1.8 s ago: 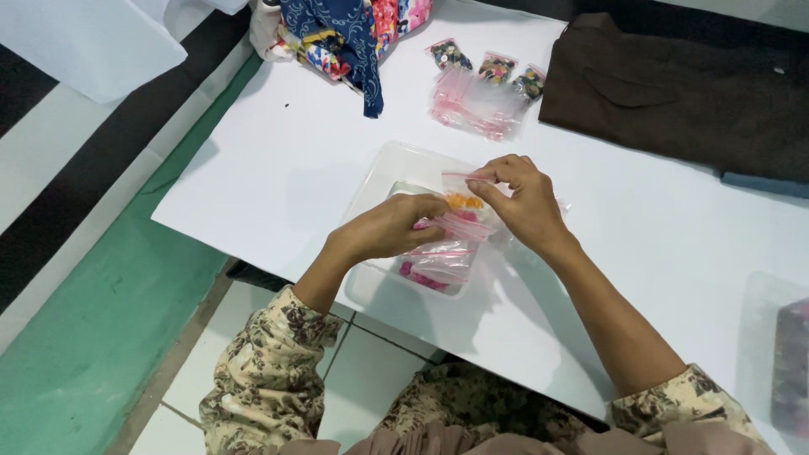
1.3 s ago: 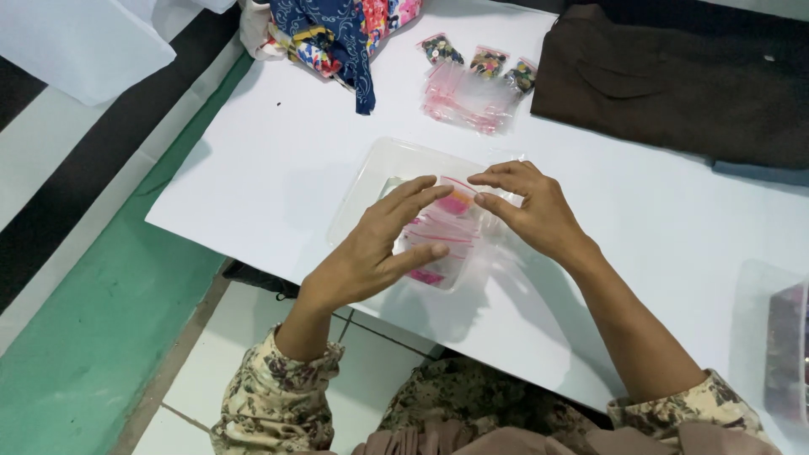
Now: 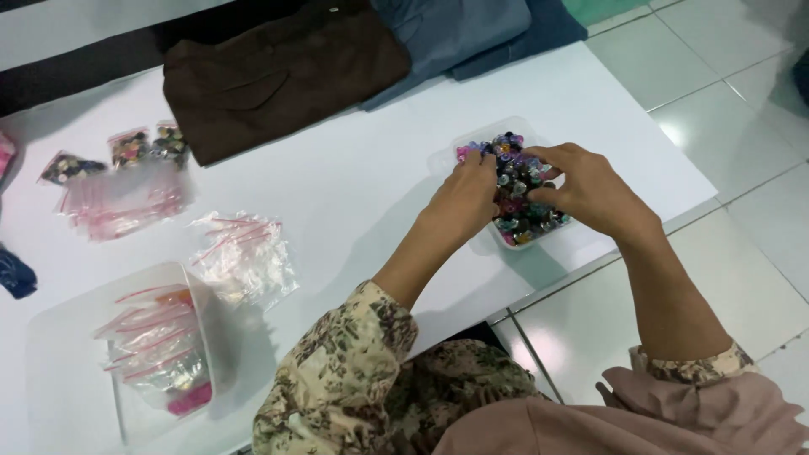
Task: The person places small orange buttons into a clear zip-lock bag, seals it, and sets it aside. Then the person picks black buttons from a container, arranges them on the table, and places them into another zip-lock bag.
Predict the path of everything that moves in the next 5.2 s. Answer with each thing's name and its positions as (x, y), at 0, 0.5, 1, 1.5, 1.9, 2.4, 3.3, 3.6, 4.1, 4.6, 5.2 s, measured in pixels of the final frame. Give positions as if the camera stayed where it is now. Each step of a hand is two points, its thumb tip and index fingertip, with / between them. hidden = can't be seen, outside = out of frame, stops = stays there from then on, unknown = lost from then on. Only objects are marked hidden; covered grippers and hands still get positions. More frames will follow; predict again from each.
black button: hidden hidden hidden hidden hidden hidden hidden (402, 179) (371, 205) stops
teal button: hidden hidden hidden hidden hidden hidden hidden (432, 177) (384, 202) (382, 203) hidden
left hand: (490, 210)/(488, 161) (494, 181)/(491, 158) (488, 199)/(488, 192) (502, 194)/(505, 156) (504, 191)/(515, 143) (504, 163)/(511, 152) (487, 152)/(488, 151) (418, 178)/(418, 178) (372, 214)/(368, 203) stops
right hand: (529, 198)/(530, 151) (521, 187)/(523, 152) (554, 183)/(543, 160) (533, 181)/(521, 156) (552, 186)/(541, 163) (538, 156)/(530, 146) (503, 155)/(501, 143) (425, 184)/(419, 174) (383, 206)/(373, 195) (382, 207)/(372, 198) (501, 165)/(497, 161)

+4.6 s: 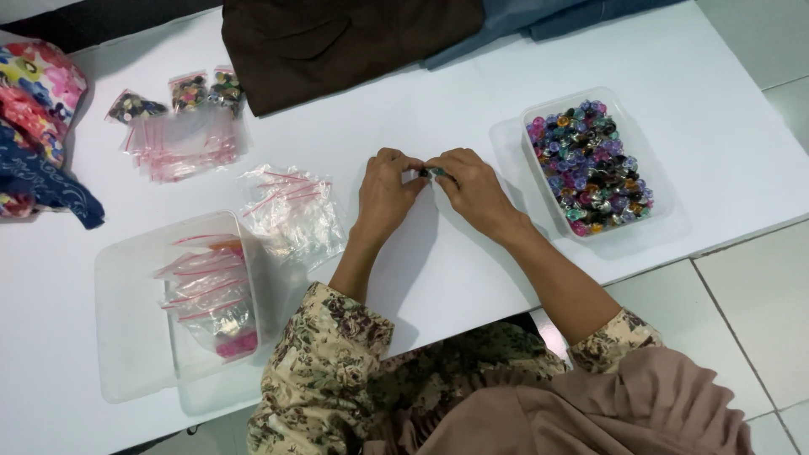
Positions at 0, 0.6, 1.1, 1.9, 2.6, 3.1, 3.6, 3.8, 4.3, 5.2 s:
black button: hidden hidden hidden hidden hidden hidden hidden (520, 171) (424, 192) (423, 191)
black button: hidden hidden hidden hidden hidden hidden hidden (558, 153) (446, 187) (438, 184)
left hand: (422, 182)/(419, 168) (420, 180)/(421, 170) (422, 184)/(421, 173) (420, 183)/(417, 167) (570, 120)/(578, 112) (566, 123)/(566, 118) (565, 147)/(563, 137) (522, 179)/(516, 167) (429, 198)/(418, 189) (436, 179)/(428, 175)
right hand: (436, 175)/(426, 164) (575, 141)/(571, 135) (557, 123)/(562, 119) (443, 174)/(438, 162) (617, 125)/(617, 118) (612, 135)/(608, 129) (608, 141)/(611, 133) (558, 155)/(563, 147) (449, 188)/(446, 182) (489, 203)/(484, 195)

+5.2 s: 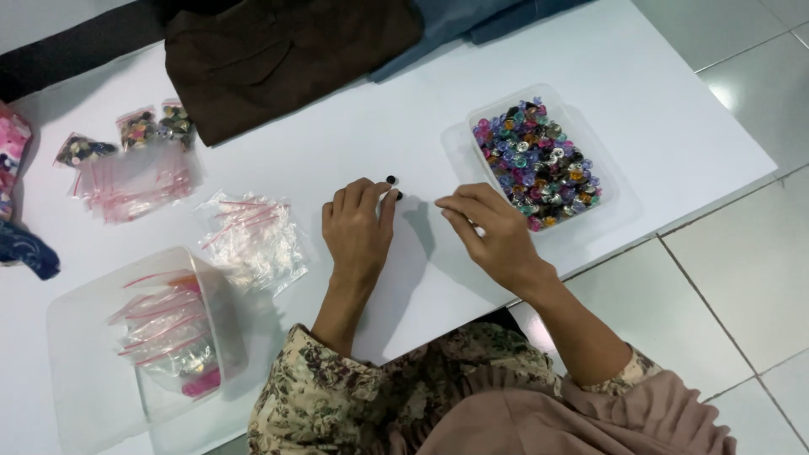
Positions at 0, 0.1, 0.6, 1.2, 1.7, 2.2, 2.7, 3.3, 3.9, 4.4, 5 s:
black button: hidden hidden hidden hidden (456, 192) (391, 225) (388, 226) stops
left hand: (393, 191)/(385, 188) (415, 190)/(410, 185) (539, 161)/(530, 151) (529, 160)/(529, 147) (453, 200)/(451, 187) (391, 231)/(386, 220) (392, 227)/(387, 215) (523, 181)/(525, 173) (529, 170)/(526, 164) (526, 165)/(524, 164) (508, 187)/(521, 176)
right hand: (442, 210)/(436, 203) (483, 208)/(478, 198) (553, 149)/(551, 141) (550, 148)/(548, 139) (510, 173)/(510, 163) (415, 218)/(410, 213) (411, 220)/(410, 209) (566, 185)/(563, 176) (561, 188)/(555, 177) (554, 201)/(548, 194) (542, 188)/(542, 185)

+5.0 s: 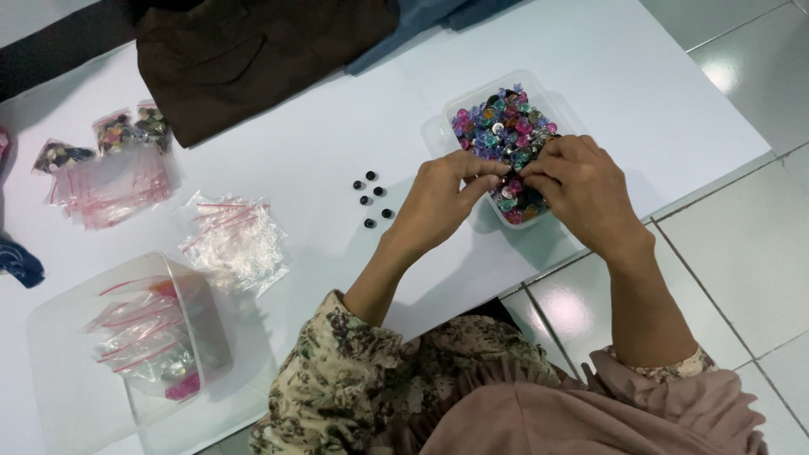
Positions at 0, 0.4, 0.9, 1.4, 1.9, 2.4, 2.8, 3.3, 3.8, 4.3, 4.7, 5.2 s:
black button: (501, 181) (456, 222) (375, 241) stops
black button: (518, 174) (526, 198) (396, 222) (393, 237) stops
left hand: (492, 178)/(506, 166) (451, 222)/(467, 215) (372, 249)/(370, 239) (382, 249)/(377, 241) (389, 238)/(381, 235) (487, 189)/(490, 186) (459, 170)/(475, 161) (477, 167)/(478, 166) (464, 153)/(462, 159) (469, 170)/(476, 166) (484, 157)/(489, 160) (455, 193)/(457, 188)
right hand: (530, 177)/(531, 174) (535, 196)/(523, 189) (397, 231)/(392, 214) (398, 245)/(386, 230) (417, 250)/(409, 242) (517, 200)/(512, 191) (522, 190)/(506, 183) (505, 175)/(503, 168) (512, 152)/(509, 144) (527, 146)/(528, 140) (542, 165)/(528, 159) (520, 164)/(516, 152)

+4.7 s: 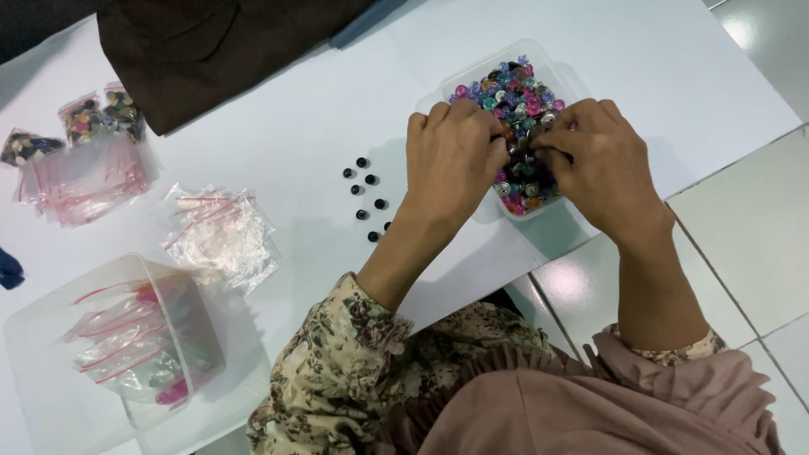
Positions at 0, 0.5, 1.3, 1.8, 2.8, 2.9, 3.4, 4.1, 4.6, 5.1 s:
small clear zip-lock bag: hidden hidden hidden hidden hidden hidden (240, 207) (291, 167) (302, 179) (303, 185)
black button: hidden (460, 175) (379, 250) (378, 269) (371, 273) stops
black button: hidden hidden (523, 161) (408, 250) (392, 265) stops
left hand: (490, 139)/(495, 142) (459, 181)/(461, 176) (381, 256)/(379, 245) (382, 271)/(376, 265) (168, 237)/(156, 212) (170, 236)/(154, 215) (152, 241)/(142, 219) (280, 160)/(283, 160) (306, 182)/(300, 181) (312, 184)/(301, 185)
right hand: (554, 146)/(538, 139) (529, 145)/(525, 131) (532, 165)/(526, 150) (411, 249)/(397, 245) (263, 228)/(260, 217) (257, 237)/(250, 215) (255, 225)/(255, 219) (308, 171)/(307, 165) (305, 195)/(302, 176) (293, 201)/(300, 202)

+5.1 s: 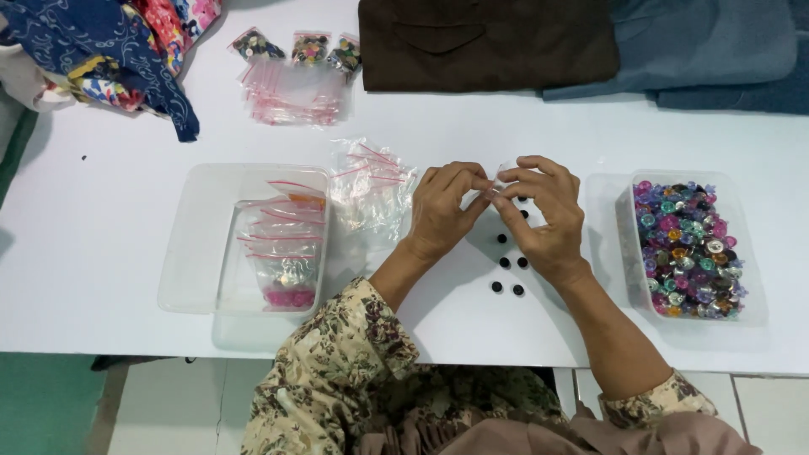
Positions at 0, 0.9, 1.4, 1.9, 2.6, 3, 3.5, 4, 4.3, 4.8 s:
small clear zip-lock bag: (498, 186) (482, 190) (486, 179) (488, 182) (485, 181) (489, 187) stops
black button: (509, 198) (509, 198) (509, 198) (510, 199) (510, 176) hidden hidden hidden hidden hidden
black button: (522, 197) (522, 197) (522, 197) (528, 197) (530, 179) (533, 182) hidden hidden hidden hidden
black button: (509, 215) (509, 215) (509, 215) (509, 215) (509, 215) (509, 215) (509, 215) (509, 215) (508, 213) (519, 179)
black button: (523, 214) (523, 214) (523, 214) (523, 214) (523, 214) (523, 214) (523, 214) (523, 214) (526, 211) (534, 182)
left hand: (492, 188)/(489, 185) (500, 208)/(498, 165) (499, 198)/(491, 156) (501, 201)/(495, 156) stops
right hand: (493, 194)/(498, 198) (498, 199)/(493, 191) (516, 182)/(520, 168) (512, 197)/(508, 188) (520, 177)/(514, 161) (519, 178)/(516, 164) (518, 183)/(520, 169) (511, 222)/(508, 210) (508, 215)/(508, 208) (519, 183)/(517, 169)

